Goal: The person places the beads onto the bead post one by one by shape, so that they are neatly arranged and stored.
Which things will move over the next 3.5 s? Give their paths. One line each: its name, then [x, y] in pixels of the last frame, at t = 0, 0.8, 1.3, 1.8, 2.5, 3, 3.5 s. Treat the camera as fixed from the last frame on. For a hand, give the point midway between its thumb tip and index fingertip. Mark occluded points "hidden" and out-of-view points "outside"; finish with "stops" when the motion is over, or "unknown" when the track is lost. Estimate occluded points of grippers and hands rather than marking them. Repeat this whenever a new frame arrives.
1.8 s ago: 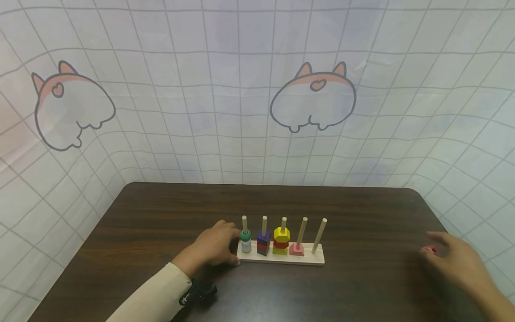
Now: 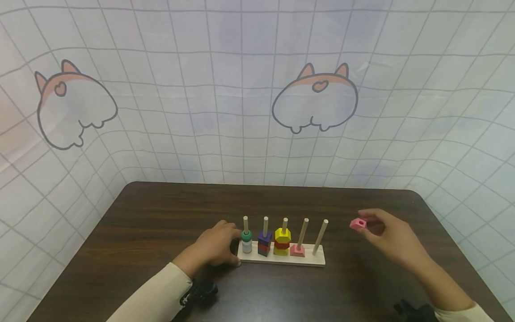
pink triangular bead: [358, 224] [334, 212] [316, 213] [307, 215] [303, 229] [298, 243] [297, 246]
right hand: [354, 219] [332, 212] [316, 213] [306, 216] [302, 222] [299, 241] [297, 244]

